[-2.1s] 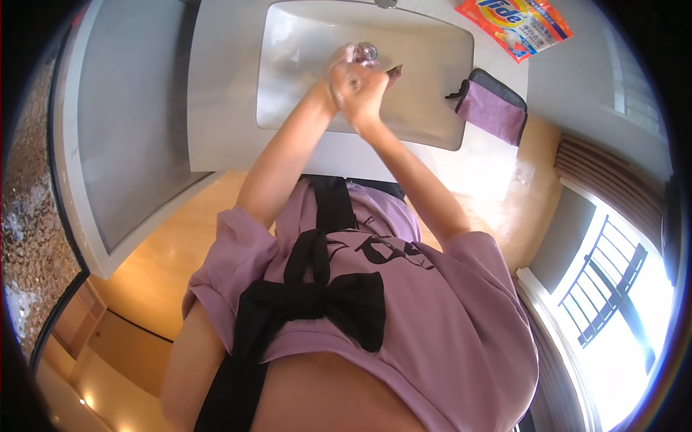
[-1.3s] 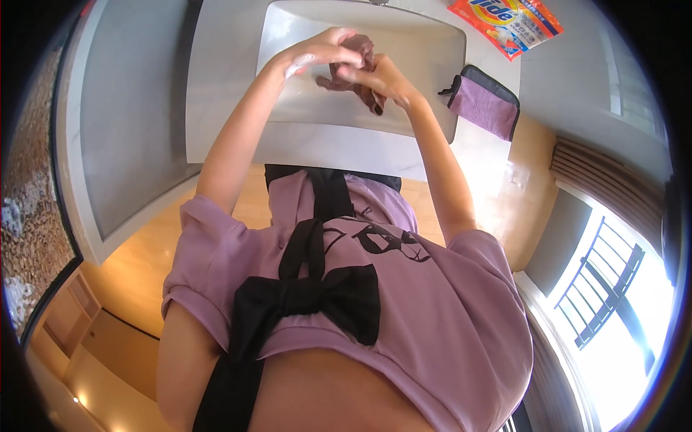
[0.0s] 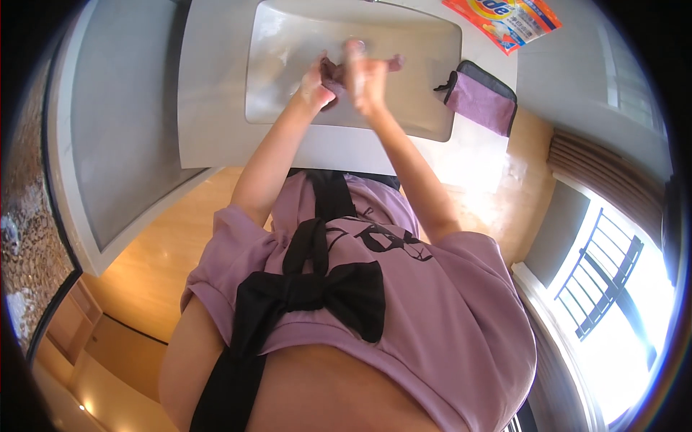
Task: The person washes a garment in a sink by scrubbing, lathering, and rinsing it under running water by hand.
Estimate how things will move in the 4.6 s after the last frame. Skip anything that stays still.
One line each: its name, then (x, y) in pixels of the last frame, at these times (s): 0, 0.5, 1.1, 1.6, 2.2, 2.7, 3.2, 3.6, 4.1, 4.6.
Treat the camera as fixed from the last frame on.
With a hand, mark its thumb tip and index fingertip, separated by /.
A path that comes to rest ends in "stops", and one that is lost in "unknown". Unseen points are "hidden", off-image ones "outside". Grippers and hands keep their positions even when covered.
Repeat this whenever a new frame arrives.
small mauve-brown garment: (337, 75) (357, 80) (355, 97) (355, 81) (379, 81) (368, 82) (346, 66) (370, 87) (393, 86) (371, 68)
left hand: (327, 56)/(338, 61) (350, 53)/(370, 59) (358, 50)/(369, 60) (358, 56)/(373, 63) (361, 90)/(360, 78) (351, 78)/(338, 78) (342, 53)/(345, 66) (366, 57)/(382, 63) (375, 50)/(384, 60) (363, 23)/(376, 39)
right hand: (351, 45)/(348, 80) (350, 43)/(358, 55) (350, 47)/(359, 56) (374, 41)/(375, 60) (404, 45)/(393, 49) (381, 70)/(377, 72) (329, 71)/(338, 78) (369, 45)/(371, 57) (373, 51)/(376, 60) (394, 26)/(377, 40)

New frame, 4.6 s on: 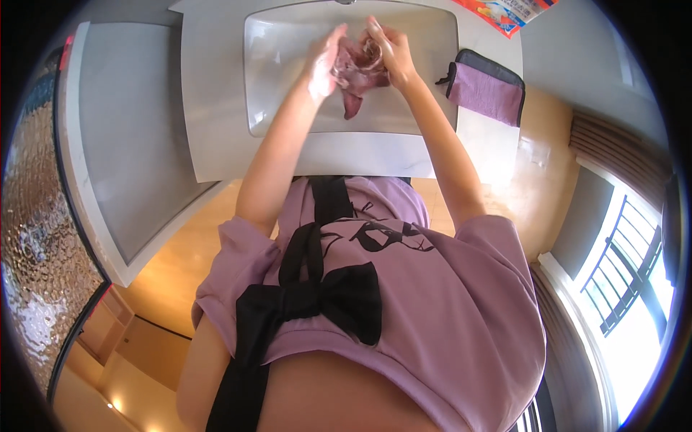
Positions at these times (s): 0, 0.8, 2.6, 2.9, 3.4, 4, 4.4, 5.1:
small mauve-brown garment: (357, 71) (315, 62) (356, 69) (363, 60) (325, 88) (337, 88) (333, 81) (327, 91)
left hand: (339, 28)/(357, 40) (311, 43)/(331, 42) (337, 82)/(339, 72) (320, 84)/(324, 88) (311, 61)/(336, 64) (330, 44)/(340, 49) (339, 35)/(335, 57) (311, 54)/(329, 60)
right hand: (371, 24)/(359, 41) (322, 51)/(328, 71) (378, 21)/(375, 24) (401, 9)/(403, 9) (303, 76)/(313, 76) (346, 59)/(346, 72) (345, 66)/(345, 53) (316, 52)/(327, 64)

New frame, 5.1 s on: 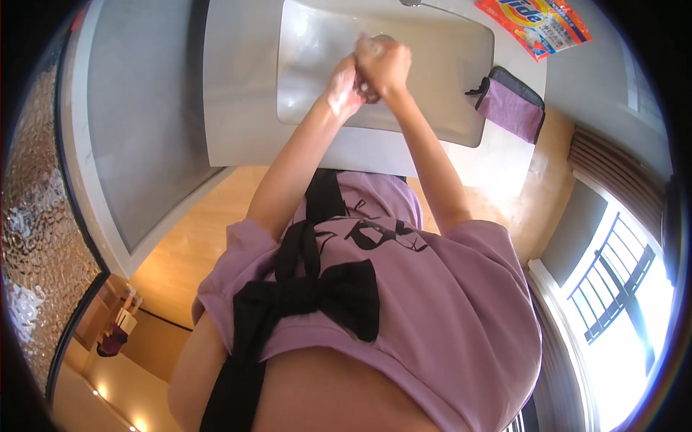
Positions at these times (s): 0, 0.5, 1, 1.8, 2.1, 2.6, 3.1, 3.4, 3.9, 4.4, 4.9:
small mauve-brown garment: (367, 86) (375, 85) (363, 54) (372, 86) (380, 80) (382, 93) (371, 66) (392, 48) (411, 59) (386, 79) (381, 106)
left hand: (355, 47)/(373, 55) (379, 55)/(392, 62) (376, 64)/(381, 63) (375, 52)/(384, 61) (391, 55)/(393, 63) (382, 54)/(394, 61) (374, 49)/(385, 55) (360, 64)/(358, 51) (378, 76)/(375, 56) (366, 47)/(382, 62) (380, 59)/(389, 70)
right hand: (361, 46)/(370, 59) (356, 49)/(364, 53) (365, 51)/(370, 58) (365, 42)/(373, 50) (377, 41)/(383, 51) (365, 49)/(374, 57) (390, 20)/(389, 29) (411, 34)/(412, 37) (409, 46)/(401, 35) (415, 45)/(414, 50) (369, 59)/(379, 62)

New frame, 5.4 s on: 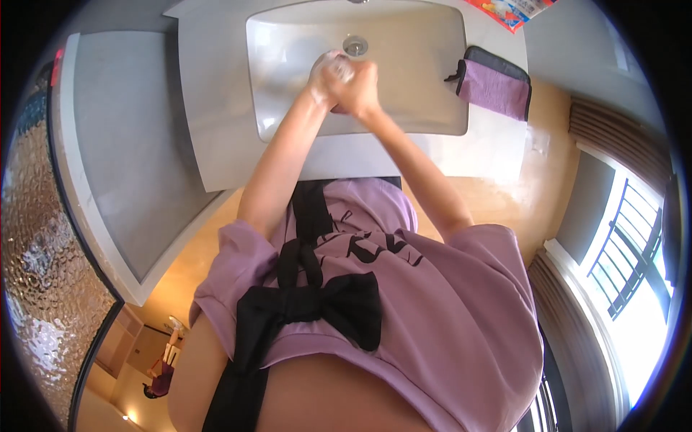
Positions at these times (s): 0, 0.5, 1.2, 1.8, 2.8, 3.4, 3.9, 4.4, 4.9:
small mauve-brown garment: (339, 99) (374, 88) (353, 92) (360, 94) (348, 84) (344, 105) (333, 68) (363, 87) (332, 70)
left hand: (351, 56)/(360, 63) (362, 73)/(365, 70) (353, 57)/(364, 64) (353, 59)/(354, 64) (337, 72)/(345, 86) (330, 69)/(346, 70) (324, 74)/(337, 74) (347, 59)/(363, 63) (282, 50)/(300, 50)
right hand: (337, 63)/(348, 67) (365, 77)/(360, 68) (354, 48)/(362, 58) (343, 54)/(355, 59) (380, 30)/(381, 36) (330, 63)/(338, 68) (313, 74)/(327, 74) (370, 36)/(372, 45) (388, 86)/(391, 79)

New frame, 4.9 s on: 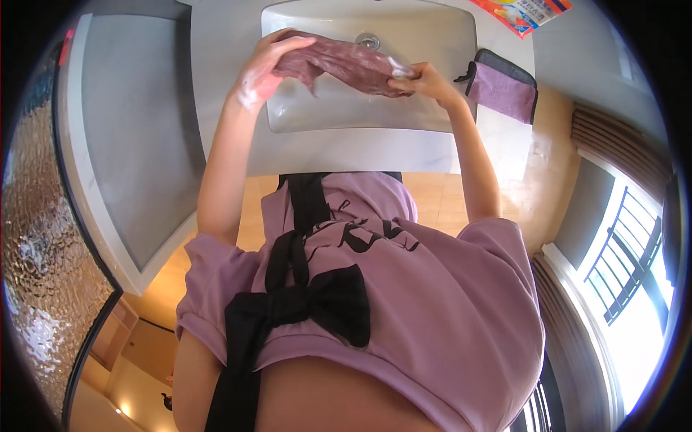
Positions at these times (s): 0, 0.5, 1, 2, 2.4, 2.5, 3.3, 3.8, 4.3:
small mauve-brown garment: (344, 64) (356, 68) (351, 67) (363, 78) (385, 55) (380, 60) (370, 47) (363, 46) (356, 52)
left hand: (297, 41)/(314, 42) (334, 66)/(356, 70) (349, 54)/(356, 58) (351, 58)/(350, 67) (342, 67)/(340, 46) (359, 61)/(360, 33) (342, 46)/(340, 28) (329, 35)/(331, 26) (365, 23)/(367, 29)
right hand: (396, 82)/(399, 76) (378, 50)/(362, 46) (357, 69)/(364, 61) (377, 61)/(373, 64) (395, 57)/(387, 45) (387, 58)/(378, 45) (416, 44)/(416, 40) (409, 42)/(413, 36) outside

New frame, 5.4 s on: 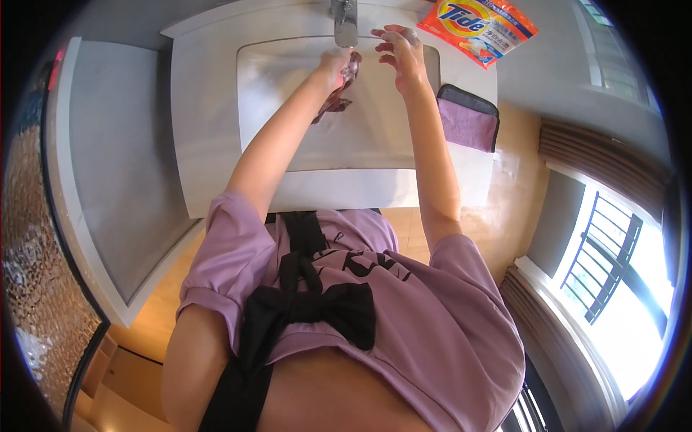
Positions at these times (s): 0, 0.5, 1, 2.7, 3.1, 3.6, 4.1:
small mauve-brown garment: (341, 86) (339, 86) (313, 87) (345, 84) (327, 97) (329, 95) (341, 88)
left hand: (355, 48)/(355, 54) (341, 29)/(346, 36) (330, 47)/(334, 51) (364, 60)/(362, 67) (316, 76)/(329, 79) (338, 75)/(347, 82) (347, 73)/(348, 85)
right hand: (390, 36)/(390, 32) (355, 66)/(348, 69) (324, 67)/(320, 60) (369, 70)/(363, 63) (316, 85)/(323, 91) (327, 74)/(333, 83) (338, 76)/(339, 80)

